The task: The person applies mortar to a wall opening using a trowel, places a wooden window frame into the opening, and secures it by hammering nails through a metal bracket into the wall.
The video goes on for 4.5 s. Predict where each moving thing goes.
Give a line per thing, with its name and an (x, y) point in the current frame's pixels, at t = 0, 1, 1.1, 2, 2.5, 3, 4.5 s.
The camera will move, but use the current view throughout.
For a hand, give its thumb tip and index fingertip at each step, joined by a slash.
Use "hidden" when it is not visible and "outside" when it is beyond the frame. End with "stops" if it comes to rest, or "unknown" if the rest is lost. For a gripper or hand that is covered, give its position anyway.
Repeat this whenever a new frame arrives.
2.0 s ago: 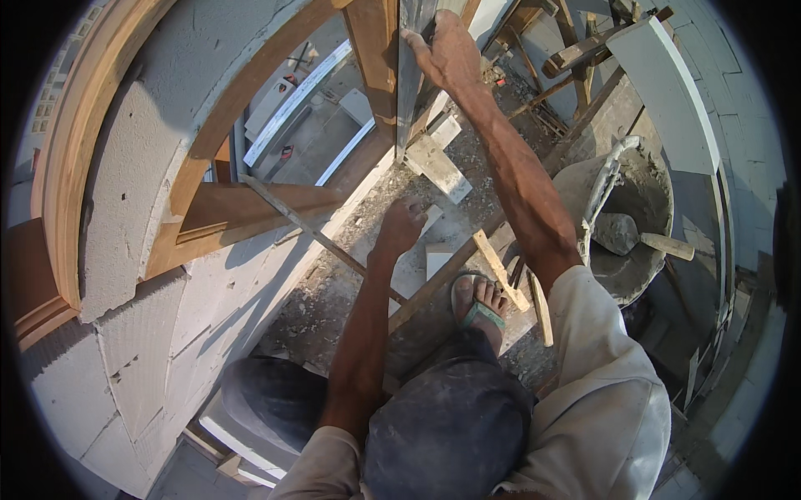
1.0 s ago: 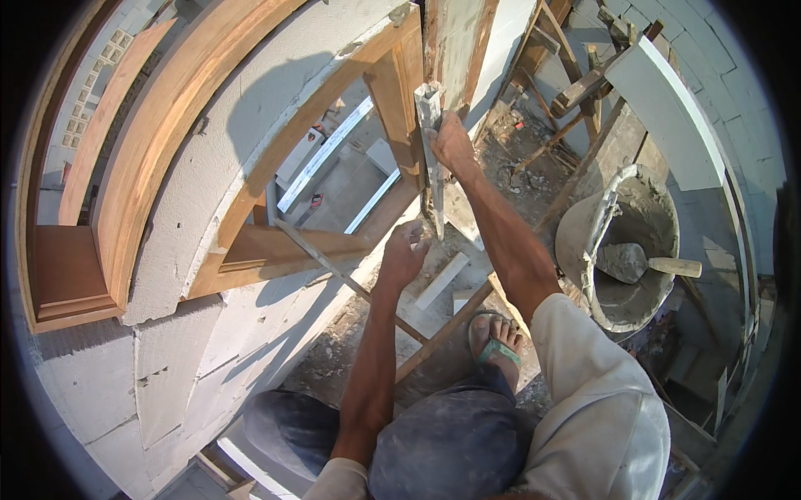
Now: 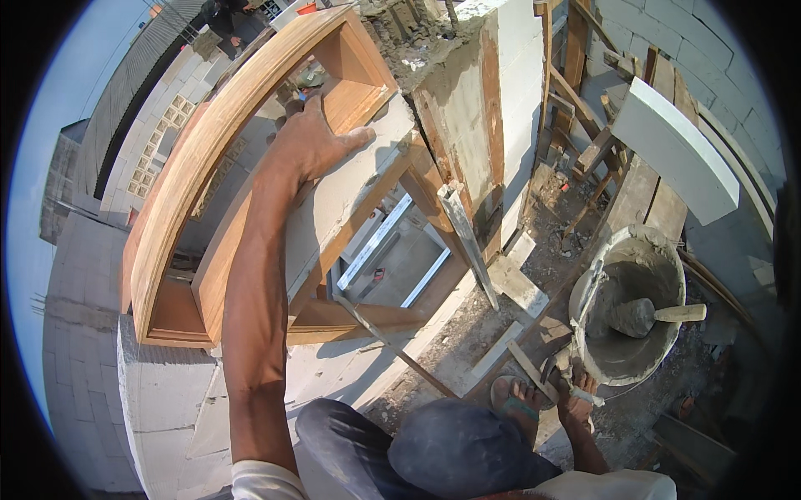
long metal straightedge: (471, 246) (471, 246) (471, 246) (471, 246) (471, 246) (471, 246) (457, 222)
claw hammer with wooden handle: (563, 370) (423, 179) (419, 176) (412, 170) (414, 169) (461, 282) hidden
left hand: (368, 138)/(315, 103) (358, 141)/(320, 110) (357, 141)/(320, 109) (358, 141)/(320, 100) (356, 140)/(320, 106) (350, 131)/(318, 94) (358, 140)/(314, 104)
right hand: (561, 388)/(579, 375) (411, 197)/(407, 197) (406, 189)/(403, 191) (398, 174)/(391, 184) (398, 174)/(392, 183) (464, 306)/(465, 300) (458, 233)/(470, 220)

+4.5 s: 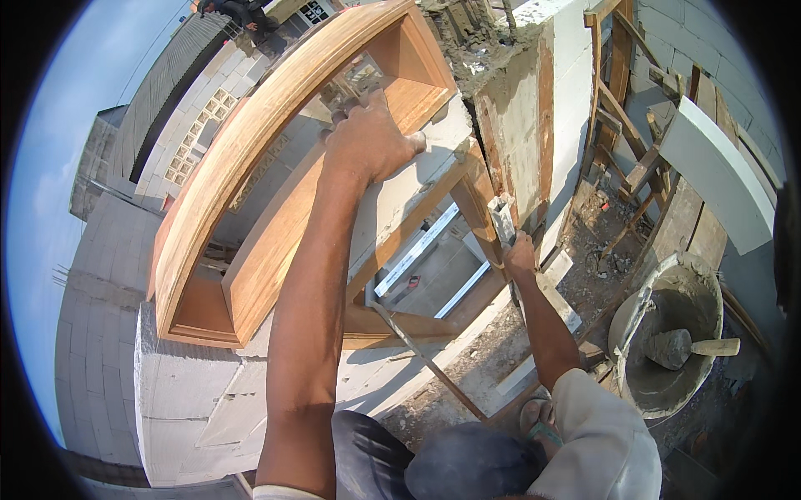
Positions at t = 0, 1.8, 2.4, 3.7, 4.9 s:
long metal straightedge: (506, 235) (504, 163) (501, 146) (514, 135) (514, 155)
right hand: (505, 246)/(518, 234) (499, 212)/(510, 196) (499, 204)/(511, 188) (500, 201)/(511, 188) (492, 228)/(503, 217)

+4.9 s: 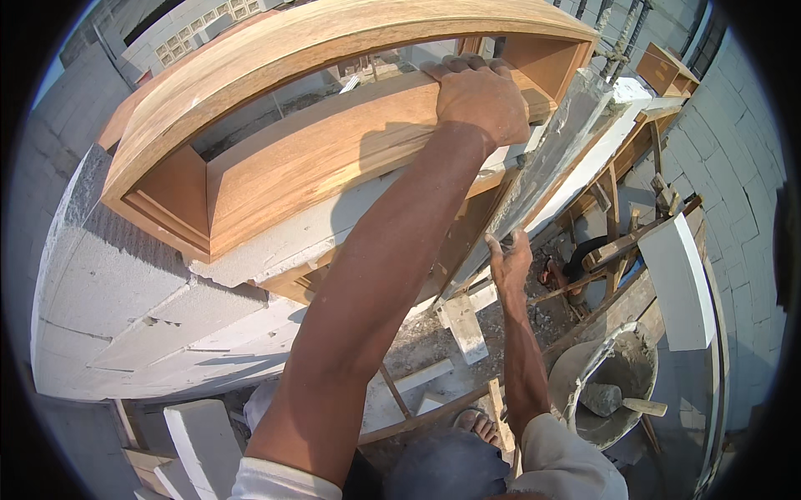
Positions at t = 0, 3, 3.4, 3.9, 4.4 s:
long metal straightedge: (531, 185) (165, 318) (190, 299) (180, 258) (189, 265)
right hand: (489, 238)/(504, 233) (274, 377)/(279, 335) (340, 360)/(353, 338) (359, 373)/(365, 362) (367, 375)/(371, 366)

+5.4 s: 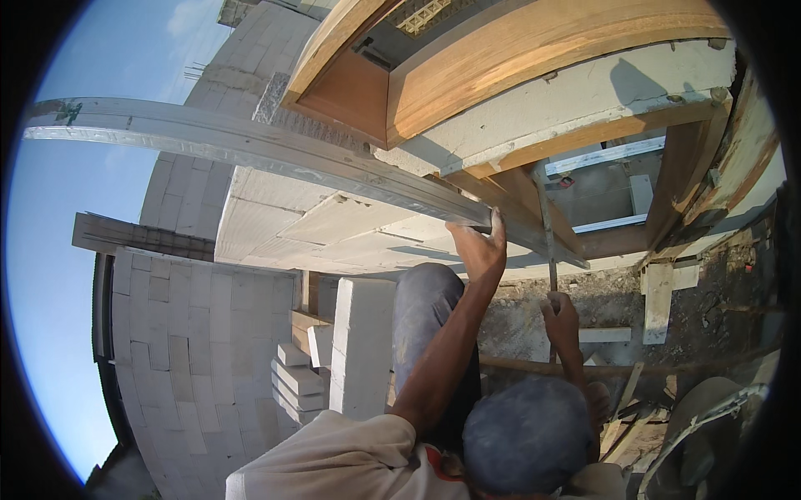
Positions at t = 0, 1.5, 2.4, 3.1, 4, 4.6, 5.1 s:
long metal straightedge: (325, 166) (386, 140) (588, 136) (583, 177) (561, 125) (551, 146) (445, 154)
left hand: (496, 210)/(467, 200) (514, 207)/(488, 209) (535, 236)/(550, 229) (544, 227)/(555, 221) (524, 210)/(539, 201) (520, 230)/(509, 226) (509, 221)/(493, 221)
right hand: (542, 303)/(550, 296) (535, 285)/(546, 268) (514, 220)/(533, 205) (524, 227)/(551, 217) (496, 206)/(532, 194) (484, 226)/(521, 226) (498, 248)/(512, 248)

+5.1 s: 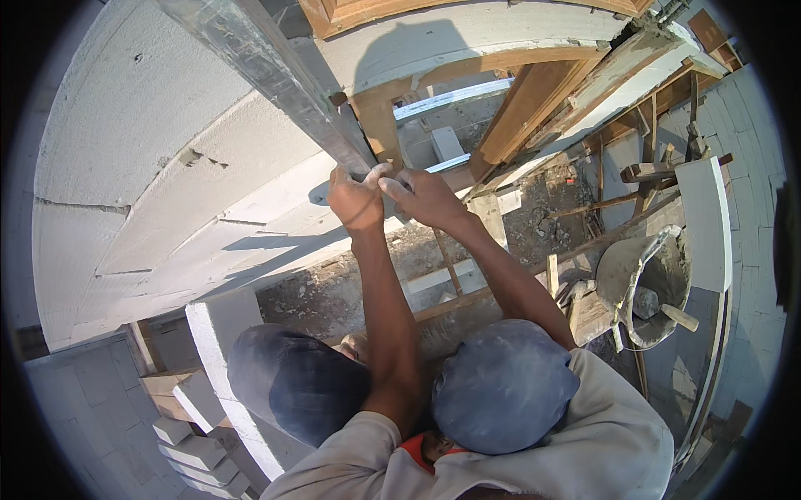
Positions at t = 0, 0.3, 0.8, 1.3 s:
long metal straightedge: (300, 100) (284, 117) stops
left hand: (381, 165)/(359, 169) (377, 156)/(348, 157) (376, 144)/(346, 155) (367, 139)/(337, 155)
right hand: (384, 191)/(394, 190) (396, 231)/(403, 229) (368, 203)/(378, 194) (363, 192)/(366, 182)

